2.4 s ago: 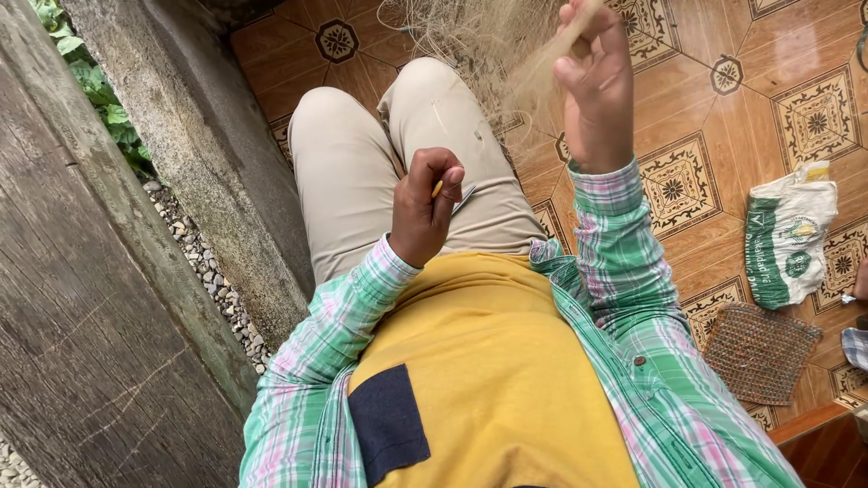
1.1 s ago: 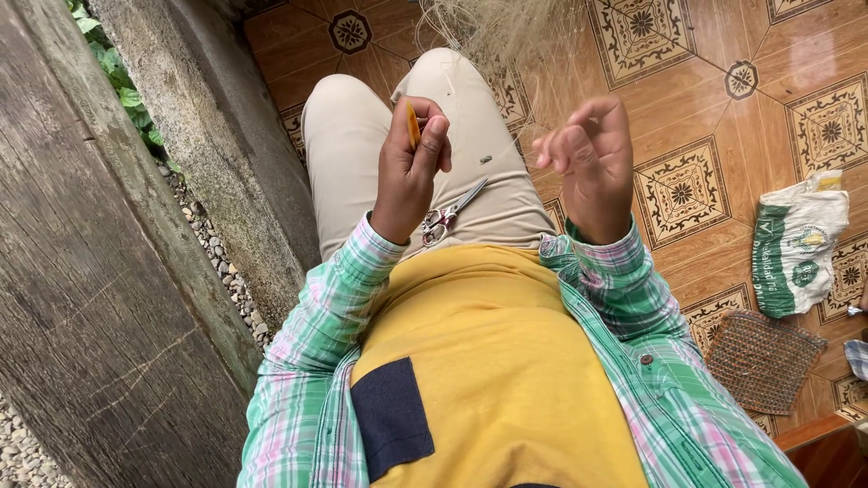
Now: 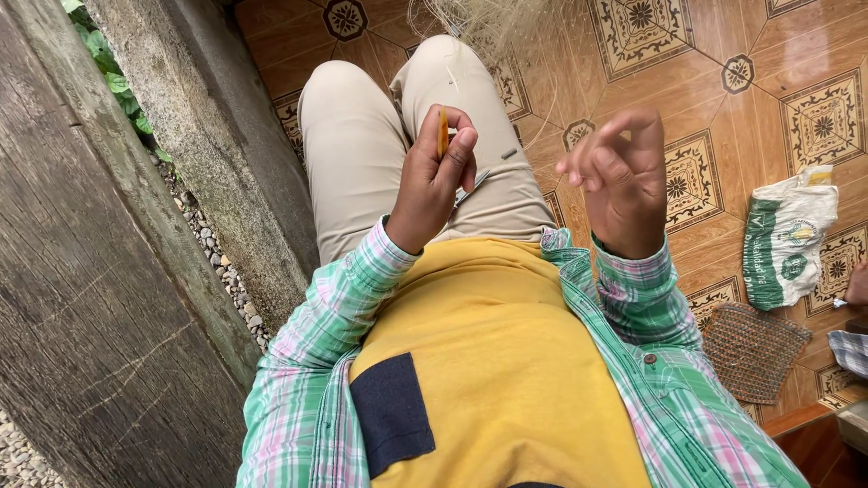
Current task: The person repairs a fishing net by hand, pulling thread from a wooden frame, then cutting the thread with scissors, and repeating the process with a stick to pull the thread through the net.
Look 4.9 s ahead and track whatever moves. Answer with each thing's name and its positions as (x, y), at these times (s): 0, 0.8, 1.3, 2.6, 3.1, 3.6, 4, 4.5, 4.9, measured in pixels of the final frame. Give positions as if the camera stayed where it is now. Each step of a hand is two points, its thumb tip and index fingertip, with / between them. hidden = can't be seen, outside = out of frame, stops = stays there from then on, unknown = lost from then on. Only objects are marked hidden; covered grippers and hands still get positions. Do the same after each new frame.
yellow netting needle: (442, 136) (467, 141) (494, 93) (555, 150) (518, 159) (492, 156) (472, 137) (413, 159) (435, 203)
pale nylon fishing net: (502, 24) (501, 22) (499, 9) (503, 3) outside (520, 5) (507, 8) (494, 24) (499, 14)
left hand: (466, 130)/(470, 136) (490, 134)/(488, 139) (517, 90)/(505, 103) (581, 143)/(584, 140) (542, 147)/(552, 149) (516, 141)/(520, 142) (510, 134)/(507, 139) (425, 171)/(416, 167) (433, 218)/(437, 194)
right hand: (603, 149)/(610, 130) (579, 154)/(579, 149) (635, 139)/(634, 139) (662, 140)/(656, 139) (590, 151)/(658, 92) (513, 162)/(512, 142) (519, 149)/(510, 149) (550, 131)/(540, 134) (599, 105)/(589, 107)

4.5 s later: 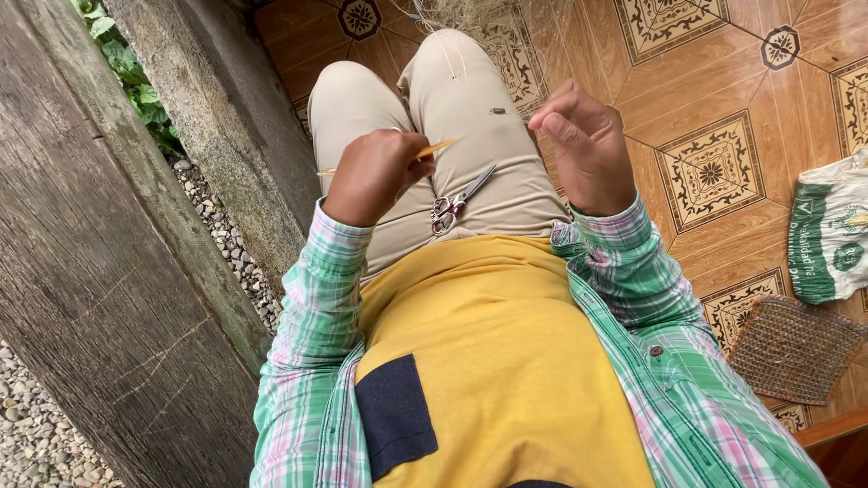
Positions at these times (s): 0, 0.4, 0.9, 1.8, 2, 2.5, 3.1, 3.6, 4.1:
yellow netting needle: (418, 153) (446, 197) (459, 191) (487, 212) (486, 213) (486, 213) (486, 214) (482, 216) (480, 170)
scissors with white and purple handles: (458, 202) (468, 193) (489, 189) (515, 192) (514, 193) (515, 190) (513, 188) (509, 188) (516, 148)
pale nylon fishing net: (486, 14) (490, 3) outside outside outside outside outside outside outside
left hand: (430, 165)/(421, 161) (444, 212)/(448, 188) (465, 212)/(476, 187) (498, 222)/(505, 184) (500, 223)/(508, 185) (497, 215)/(503, 186) (495, 215)/(507, 184) (497, 211)/(507, 180) (537, 176)/(541, 139)
right hand: (547, 119)/(538, 123) (596, 90)/(587, 93) (602, 92)/(594, 101) (571, 159)/(558, 162) (566, 164)/(555, 167) (566, 162)/(557, 162) (566, 162)/(557, 162) (563, 159)/(554, 163) (551, 150)/(541, 151)

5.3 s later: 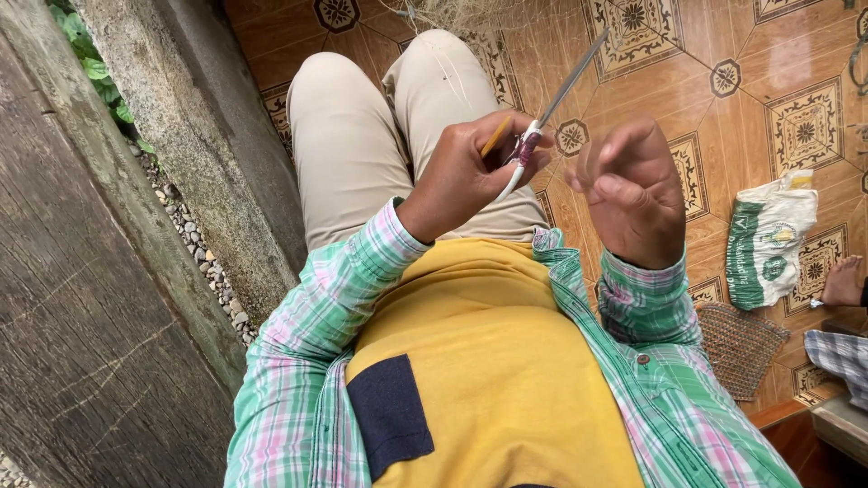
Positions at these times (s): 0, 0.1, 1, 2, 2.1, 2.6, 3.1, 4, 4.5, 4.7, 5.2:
yellow netting needle: (494, 138) (489, 138) (498, 159) (508, 159) (509, 159) (507, 165) (508, 164) (468, 152) (477, 177) (496, 187) (489, 190)
scissors with white and purple handles: (534, 130) (528, 128) (542, 155) (547, 153) (548, 152) (542, 152) (544, 151) (500, 133) (497, 151) (514, 174) (511, 174)
pale nylon fishing net: (475, 14) (476, 14) (476, 12) (473, 14) (473, 14) (474, 16) (476, 15) (472, 14) (475, 0) outside (483, 1)
left hand: (549, 160)/(552, 142) (546, 156)/(552, 135) (553, 185)/(556, 164) (557, 175)/(560, 160) (554, 177)/(562, 159) (544, 174)/(543, 162) (551, 173)/(549, 163) (521, 147)/(517, 144) (505, 165)/(500, 145) (507, 193)/(509, 162) (494, 199)/(492, 174)
right hand: (601, 181)/(609, 154) (603, 183)/(612, 155) (593, 191)/(605, 156) (583, 201)/(591, 168) (581, 202)/(591, 169) (585, 199)/(595, 168) (584, 198)/(592, 168) (517, 152)/(515, 153) (570, 147)/(556, 155) (584, 147)/(568, 153) (570, 161)/(566, 160)

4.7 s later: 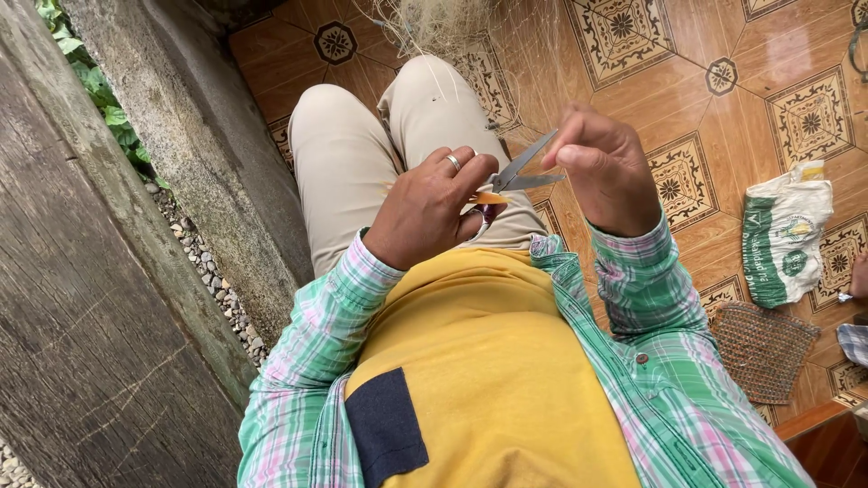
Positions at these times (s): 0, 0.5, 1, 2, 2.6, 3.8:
yellow netting needle: (481, 198) (477, 201) (471, 197) (470, 200) (470, 202) (431, 212)
scissors with white and purple handles: (498, 184) (497, 185) (493, 185) (491, 186) (490, 186) (457, 229)
left hand: (493, 203)/(492, 173) (483, 210)/(478, 186) (481, 207)/(474, 184) (473, 204)/(470, 190) (471, 204)/(469, 190) (437, 241)/(433, 227)
right hand: (562, 154)/(549, 161) (551, 169)/(549, 168) (554, 181)/(554, 181) (546, 176)/(548, 177) (546, 177)/(548, 177) (546, 138)/(540, 140)

